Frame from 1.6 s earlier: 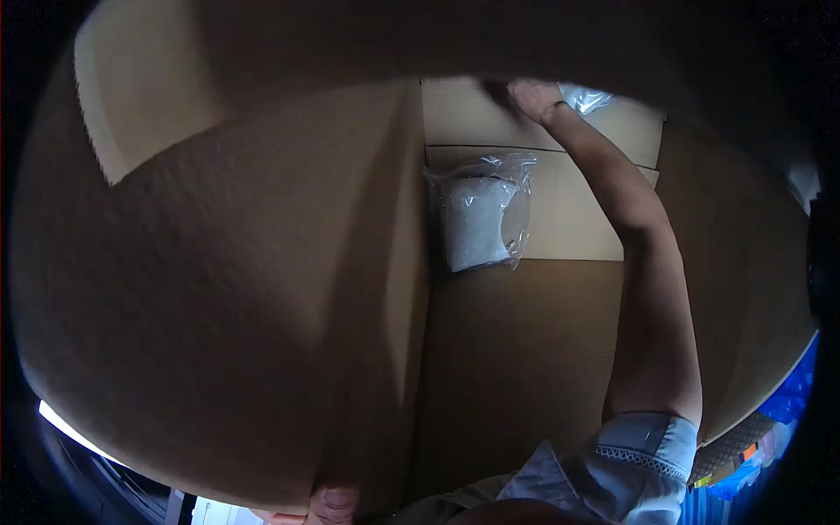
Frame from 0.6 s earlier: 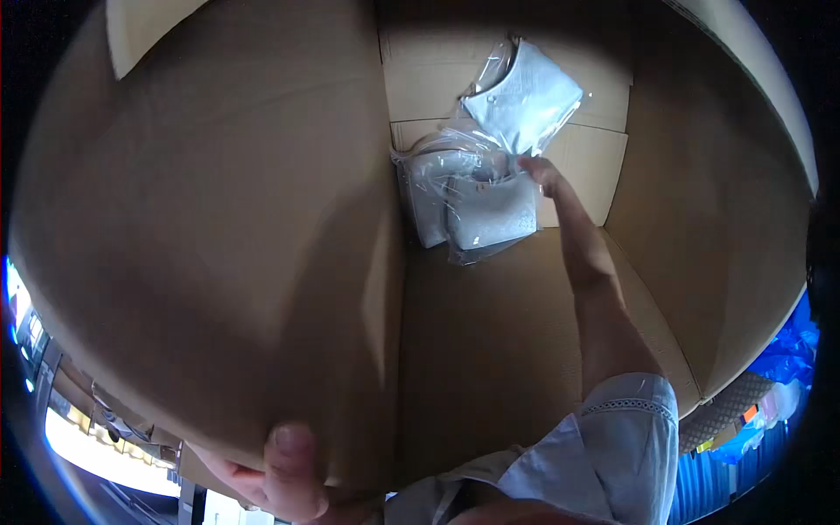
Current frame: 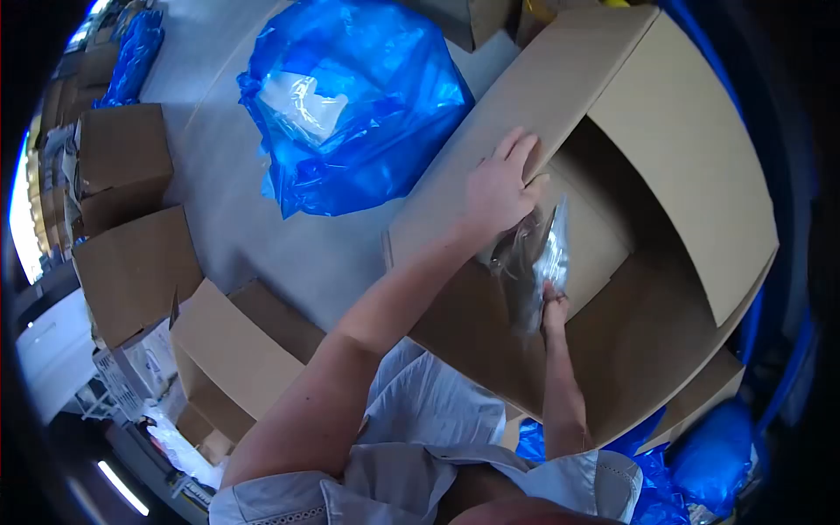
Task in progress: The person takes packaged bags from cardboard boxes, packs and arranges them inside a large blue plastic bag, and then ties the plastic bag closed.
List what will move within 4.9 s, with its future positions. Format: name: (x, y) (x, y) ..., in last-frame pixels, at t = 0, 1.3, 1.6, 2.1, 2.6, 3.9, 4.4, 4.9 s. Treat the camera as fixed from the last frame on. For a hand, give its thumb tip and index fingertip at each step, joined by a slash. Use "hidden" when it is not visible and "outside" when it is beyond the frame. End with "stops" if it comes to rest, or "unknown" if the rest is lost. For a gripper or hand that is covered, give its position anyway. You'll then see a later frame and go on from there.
white handbag in clear wrap: (549, 262) (104, 259) (135, 188) (203, 183) (209, 159) (325, 120) (342, 148) (344, 134)
white handbag in clear wrap: (514, 262) (110, 295) (140, 240) (165, 205) (175, 154) (288, 101) (331, 123) (239, 126)
left hand: (544, 185)/(531, 142) (117, 307)/(134, 278) (142, 202)/(174, 238) (184, 194)/(183, 205) (185, 175)/(187, 179) (331, 126)/(332, 115) (367, 169)/(375, 155) (243, 134)/(251, 129)
right hand: (548, 281)/(543, 284) (133, 320)/(136, 316) (124, 283)/(128, 274) (236, 140)/(259, 126) (295, 160)/(316, 129) (304, 225)/(304, 219) (298, 210)/(298, 202) (276, 143)/(293, 126)

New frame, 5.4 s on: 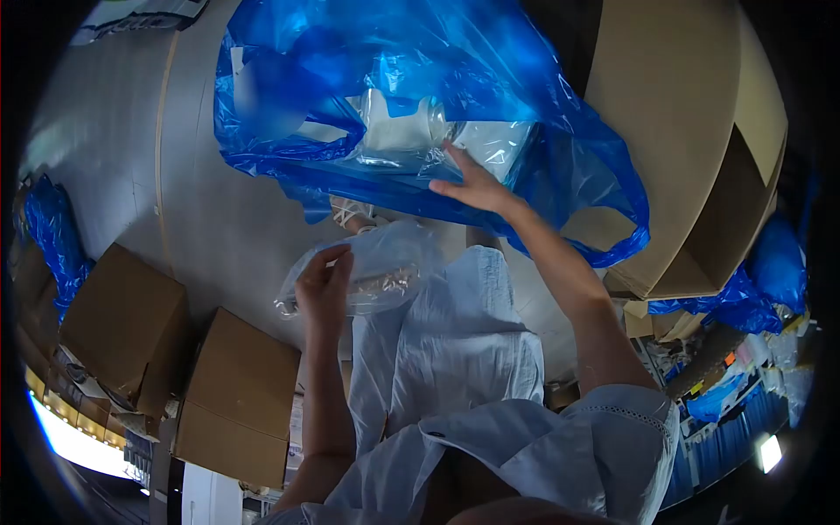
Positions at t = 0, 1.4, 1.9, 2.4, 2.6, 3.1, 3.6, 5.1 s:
large blue plastic bag: (413, 112) (445, 72) (429, 73) (398, 76) (392, 80) stops
white handbag in clear wrap: (365, 270) (462, 165) (490, 105) (443, 9) (435, 18) (406, 28) stops
left hand: (344, 257)/(340, 245) outside outside (301, 70)/(253, 37) (310, 85)/(306, 54) (289, 159)/(276, 147) (409, 300)/(401, 292) (646, 263)/(643, 243)
right hand: (439, 186)/(444, 144) (493, 192)/(490, 190) (518, 135)/(515, 125) (420, 14)/(450, 3) (383, 60)/(377, 35) (457, 193)/(455, 169) (667, 329)/(644, 315) (596, 149)/(595, 125)

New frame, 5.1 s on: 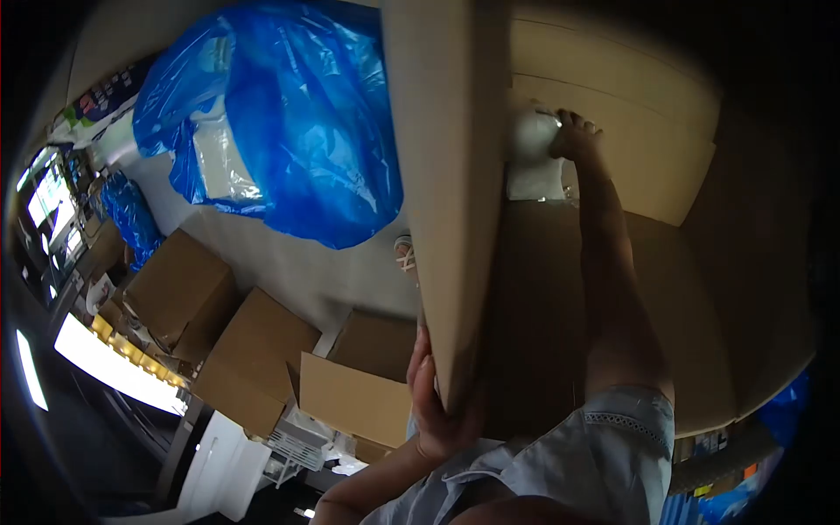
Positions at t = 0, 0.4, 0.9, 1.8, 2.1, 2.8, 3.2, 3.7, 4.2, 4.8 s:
large blue plastic bag: (276, 121) (276, 121) (276, 121) (276, 121) (276, 121) (276, 121) (276, 121) (276, 121) (276, 121) (239, 137)
white handbag in clear wrap: (538, 157) (592, 223) (215, 464) (235, 176) (234, 168) (237, 159) stops
white handbag in clear wrap: (288, 220) (288, 220) (288, 220) (288, 220) (288, 220) (313, 197) (278, 225) (163, 210) (208, 166) (205, 166)
left hand: (466, 386)/(425, 356) (475, 395)/(425, 357) (298, 428)/(266, 405) (284, 359)/(287, 349) (248, 311)/(249, 299) (235, 312)/(233, 300) (235, 314)/(233, 305) (233, 306)/(232, 297) (236, 309)/(235, 298) (228, 306)/(227, 294)
right hand: (562, 148)/(564, 111) (602, 248)/(614, 230) (208, 523)/(190, 508) (199, 145)/(230, 119) (229, 182)/(236, 126) (315, 196)/(329, 194) (278, 241)/(292, 234) (184, 255)/(173, 246) (229, 201)/(213, 184) (153, 171)/(164, 161)

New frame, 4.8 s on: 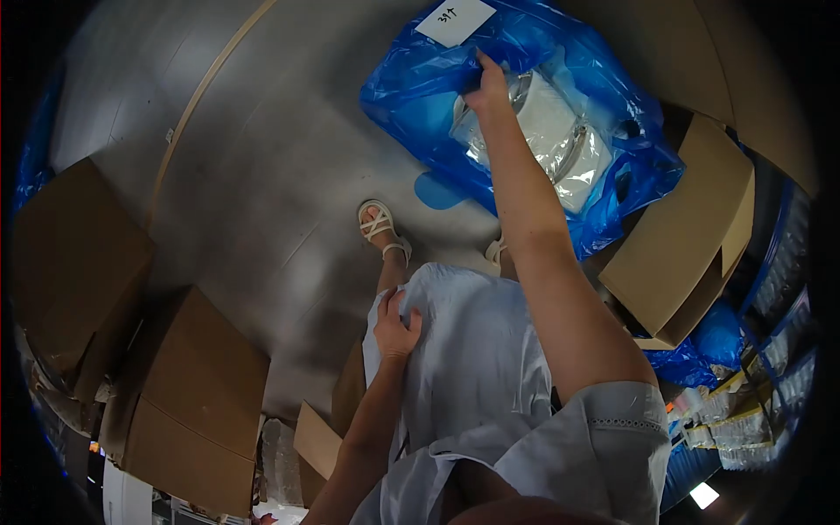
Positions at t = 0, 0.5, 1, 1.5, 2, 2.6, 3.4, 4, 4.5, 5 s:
large blue plastic bag: (522, 121) (535, 121) (531, 143) (557, 132) (543, 123) (532, 112) (531, 107) (537, 140) (532, 123) (535, 128)
left hand: (416, 310)/(402, 292) (457, 190)/(403, 168) (483, 213)/(474, 210) (496, 191)/(485, 177) (554, 166)/(548, 154) (603, 139)/(610, 118) (545, 107)/(549, 116) (570, 165)/(577, 146) (551, 114)/(558, 130) (562, 140)/(560, 136)
right hand: (477, 44)/(468, 46) (392, 88)/(391, 87) (544, 233)/(548, 198) (609, 256)/(603, 249) (599, 72)/(593, 64) (579, 151)/(567, 129) (598, 131)/(593, 138) (563, 188)/(573, 165) (558, 148)/(562, 145) (555, 120)/(552, 123)

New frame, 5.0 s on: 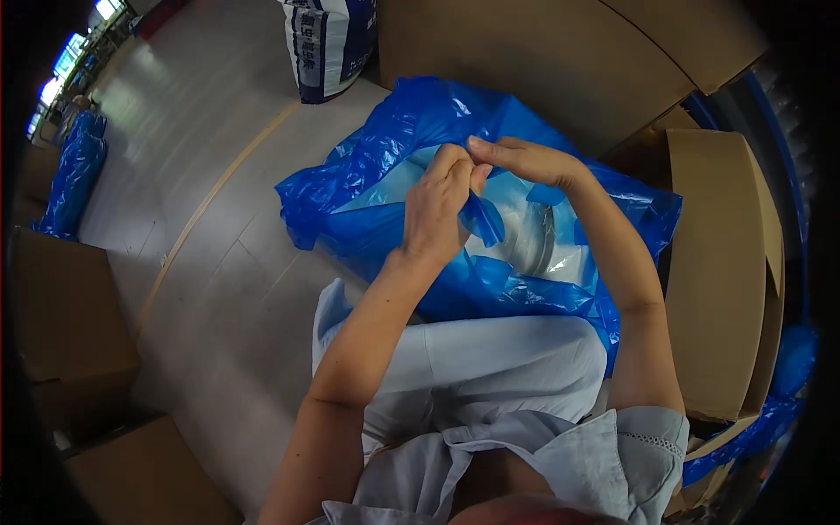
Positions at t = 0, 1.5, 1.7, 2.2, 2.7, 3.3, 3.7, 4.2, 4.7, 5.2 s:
large blue plastic bag: (486, 217) (462, 223) (468, 221) (488, 224) (476, 213) (479, 210) (479, 206) stops
left hand: (478, 174)/(474, 171) (357, 129)/(334, 104) (297, 195)/(304, 191) (479, 177)/(481, 178) (447, 182)/(452, 191) (459, 189)/(453, 196) (454, 177)/(456, 206) (458, 188)/(464, 166) (449, 181)/(444, 161) (468, 196)/(459, 190)
right hand: (466, 159)/(476, 176) (499, 150)/(493, 178) (506, 142)/(495, 166) (495, 136)/(481, 159) (501, 114)/(499, 130) (450, 142)/(432, 142) (465, 190)/(463, 181) (464, 177)/(467, 183) (464, 189)/(465, 188) (470, 180)/(465, 192)

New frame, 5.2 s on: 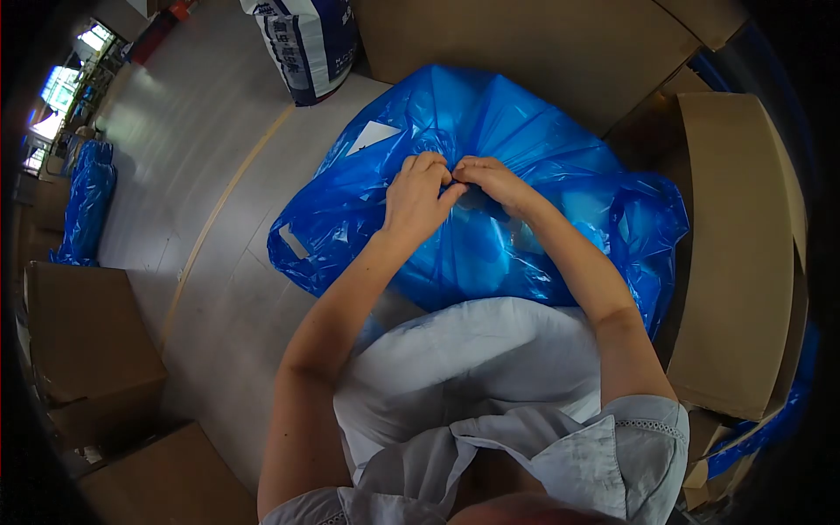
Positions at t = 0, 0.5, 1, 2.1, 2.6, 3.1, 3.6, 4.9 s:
large blue plastic bag: (475, 197) (497, 208) (532, 236) (552, 230) (545, 227) (567, 233) (560, 225) (546, 217)
left hand: (454, 188)/(444, 183) (437, 204)/(428, 203) (536, 288)/(549, 267) (595, 277)/(588, 291) (582, 283)/(577, 294) (575, 279)/(597, 224) (600, 272)/(600, 240) (589, 269)/(592, 261)
right hand: (457, 170)/(453, 183) (466, 126)/(485, 138) (588, 311)/(595, 282) (663, 208)/(652, 181) (664, 199)/(652, 204) (622, 351)/(634, 357) (621, 270)/(627, 251) (603, 182)/(581, 200)

